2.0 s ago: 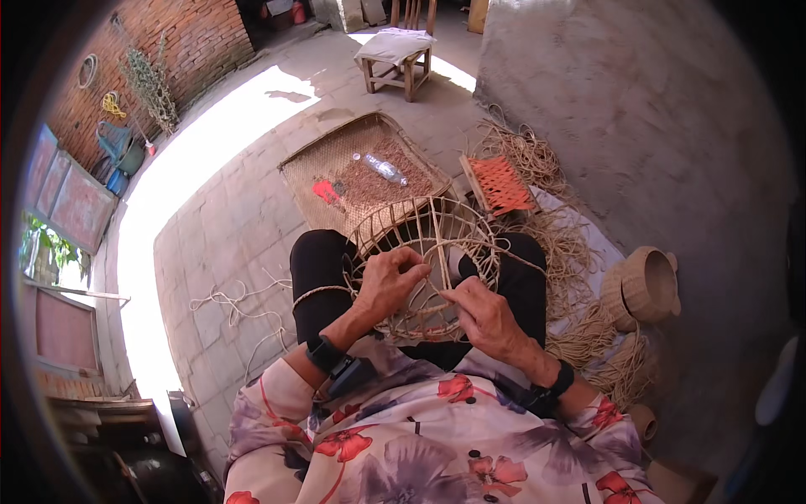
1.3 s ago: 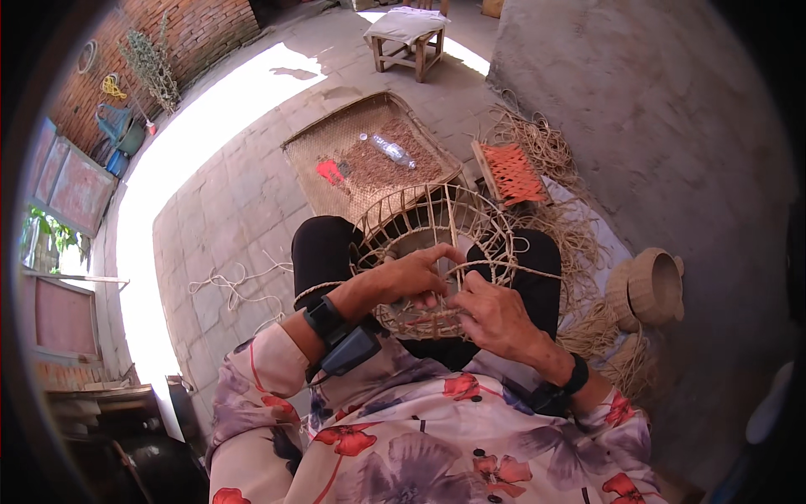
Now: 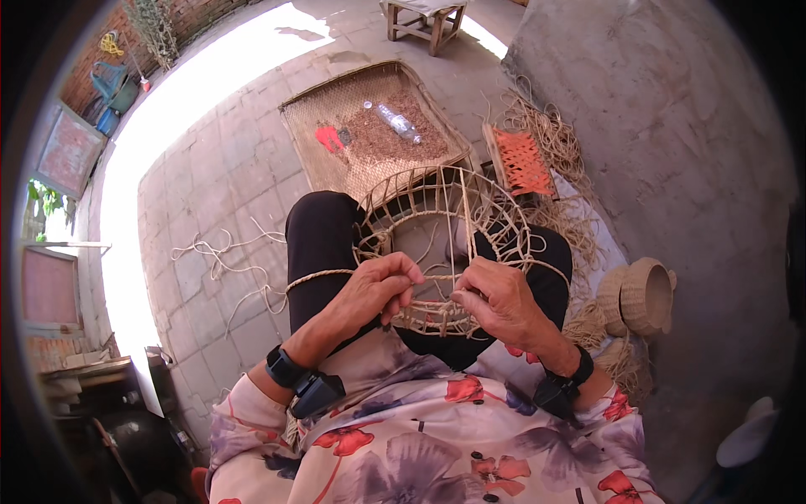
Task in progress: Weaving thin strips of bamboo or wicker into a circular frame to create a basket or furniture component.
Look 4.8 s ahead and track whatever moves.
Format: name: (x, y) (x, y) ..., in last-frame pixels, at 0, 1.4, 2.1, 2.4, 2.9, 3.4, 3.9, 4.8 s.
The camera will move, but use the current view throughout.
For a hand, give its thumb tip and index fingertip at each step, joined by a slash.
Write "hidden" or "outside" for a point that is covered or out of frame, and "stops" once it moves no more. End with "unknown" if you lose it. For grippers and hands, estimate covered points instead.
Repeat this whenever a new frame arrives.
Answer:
long twisted wicker strand: (441, 277) (471, 275) (485, 268) (500, 264) (500, 263) (484, 272) (467, 281) (456, 285)
left hand: (408, 283)/(417, 285) (429, 314)/(438, 287) (425, 315)/(426, 294) (424, 315)/(428, 287) (418, 305)/(425, 286) (423, 312)/(434, 304) (424, 314)/(433, 307) (422, 307)/(426, 302)
right hand: (457, 296)/(465, 292) (445, 352)/(449, 349) (449, 315)/(436, 309) (449, 313)/(446, 308) (444, 305)/(448, 292) (458, 307)/(460, 298) (485, 287)/(481, 283) (461, 307)/(464, 302)

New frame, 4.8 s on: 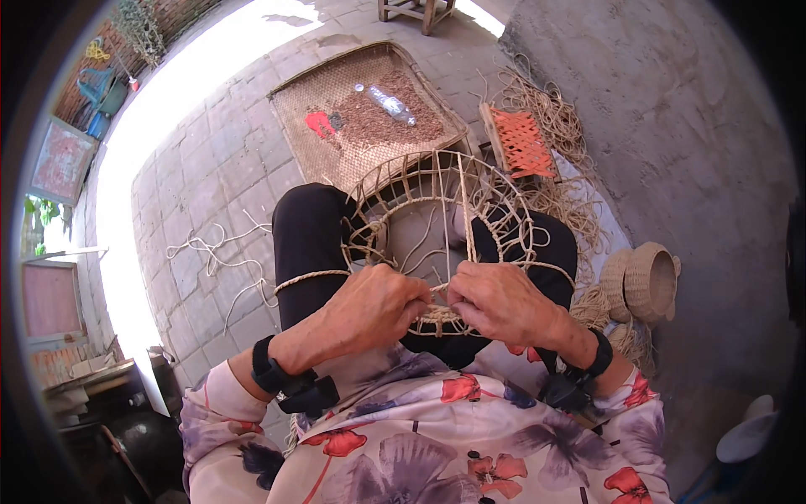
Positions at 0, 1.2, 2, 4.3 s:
long twisted wicker strand: (453, 282) (449, 282) (478, 266) (463, 255)
left hand: (416, 306)/(421, 301) (418, 310)/(422, 304) (417, 307)/(413, 305) (428, 281)/(427, 277)
right hand: (459, 306)/(461, 301) (454, 314)/(450, 305) (449, 309)/(444, 298) (466, 322)/(465, 314)

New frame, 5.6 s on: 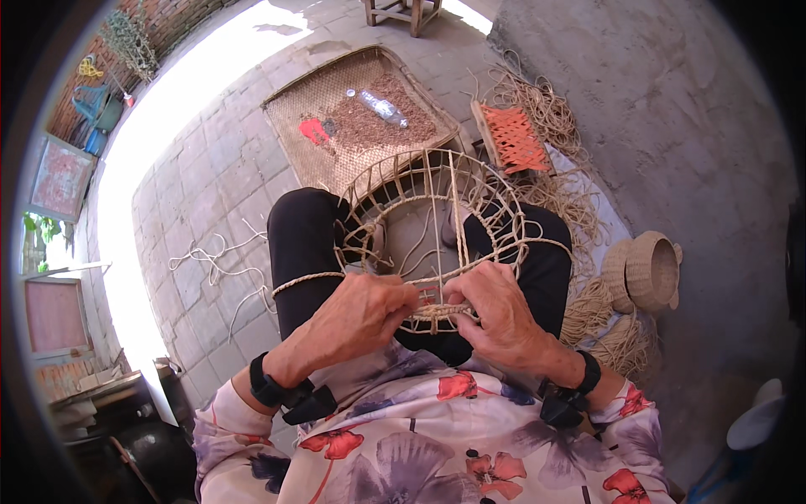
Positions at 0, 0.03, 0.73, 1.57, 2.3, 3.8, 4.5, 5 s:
long twisted wicker strand: (453, 272) (454, 272) (423, 289) (293, 207) (352, 314) (370, 336) (376, 359) (375, 346)
left hand: (402, 313)/(405, 310) (402, 313)/(405, 310) (405, 323)/(399, 323) (262, 218)/(263, 198) (398, 289)/(403, 282) (410, 309)/(409, 308) (415, 306)/(416, 306) (386, 247)/(395, 241)
right hand: (462, 316)/(452, 297) (461, 315)/(450, 297) (426, 315)/(424, 307) (422, 310)/(429, 306) (422, 307)/(428, 303) (425, 314)/(429, 305) (454, 293)/(458, 277) (426, 293)/(430, 289)

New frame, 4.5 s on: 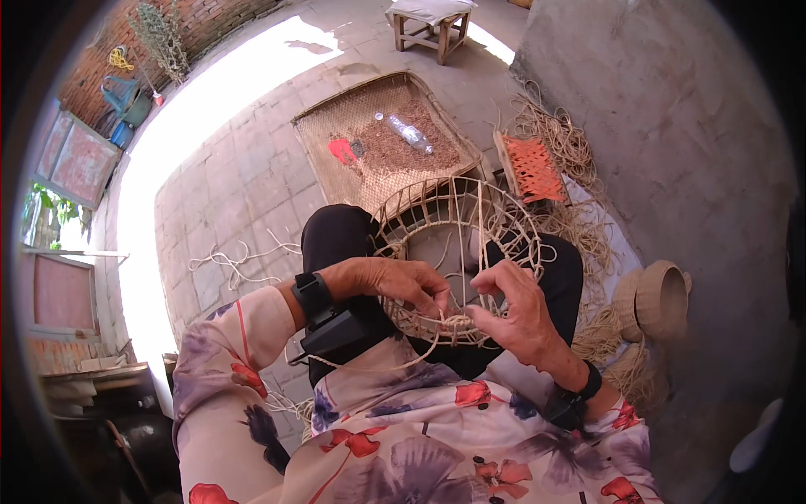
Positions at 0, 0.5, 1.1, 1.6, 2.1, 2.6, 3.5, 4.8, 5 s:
long twisted wicker strand: (397, 367) (397, 353) (283, 272) (386, 388) (381, 393) (383, 391) (401, 385) (666, 187) (717, 206)
left hand: (436, 320)/(437, 320) (414, 262)/(423, 258) (125, 248)/(121, 236) (409, 302)/(414, 295) (426, 331)/(434, 321) (429, 331)/(433, 321) (440, 330)/(438, 321) (486, 259)/(478, 258) (516, 353)/(507, 347)
right hand: (474, 308)/(478, 293) (448, 307)/(451, 304) (429, 294)/(430, 292) (428, 373)/(434, 371) (422, 375)/(415, 370) (433, 381)/(420, 368) (457, 392)/(443, 377) (725, 133)/(723, 174) (762, 143)/(758, 153)

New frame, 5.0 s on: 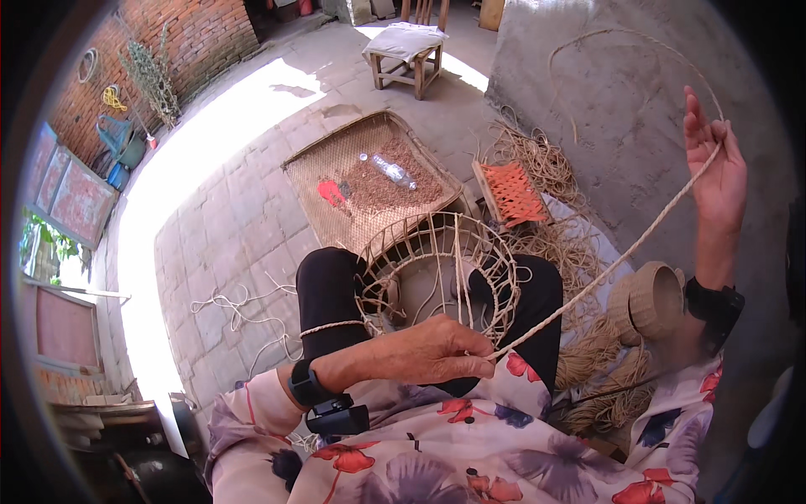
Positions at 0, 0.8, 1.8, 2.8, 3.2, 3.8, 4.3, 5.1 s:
long twisted wicker strand: (674, 202) (512, 224) (465, 182) (457, 175) (456, 175) (457, 191) (457, 196) (456, 200)
left hand: (491, 367)/(486, 363) (417, 211)/(411, 214) (417, 189)/(412, 190) (444, 190)/(438, 193) (445, 188)/(438, 190) (445, 190)/(434, 194) (441, 190)/(428, 198) (433, 197)/(428, 202)
right hand: (724, 124)/(719, 135) (581, 264)/(576, 270) (554, 243)/(554, 230) (487, 205)/(486, 206) (485, 201)/(483, 203) (484, 201)/(482, 204) (482, 202)/(482, 203) (485, 209)/(488, 207)

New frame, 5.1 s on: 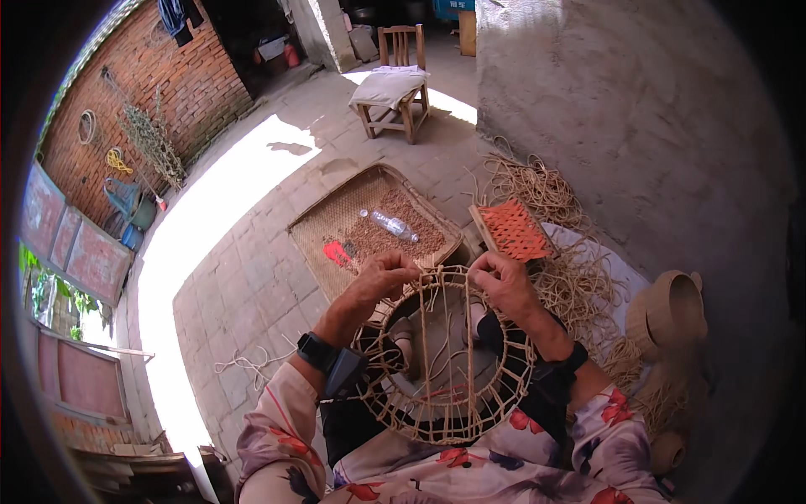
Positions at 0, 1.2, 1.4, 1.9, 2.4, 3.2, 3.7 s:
long twisted wicker strand: (441, 270) (429, 271) (428, 271) (429, 286) (433, 261) (495, 252) (444, 253)
left hand: (417, 271)/(413, 275) (426, 270)/(420, 260) (426, 270)/(420, 261) (425, 270)/(418, 261) (426, 269)/(424, 263) (428, 265)/(428, 262) (427, 255)/(434, 265)
right hand: (471, 275)/(475, 271) (443, 279)/(442, 272) (439, 283)/(439, 277) (433, 304)/(439, 306) (441, 260)/(452, 254) (637, 307)/(645, 300) (462, 250)/(458, 246)

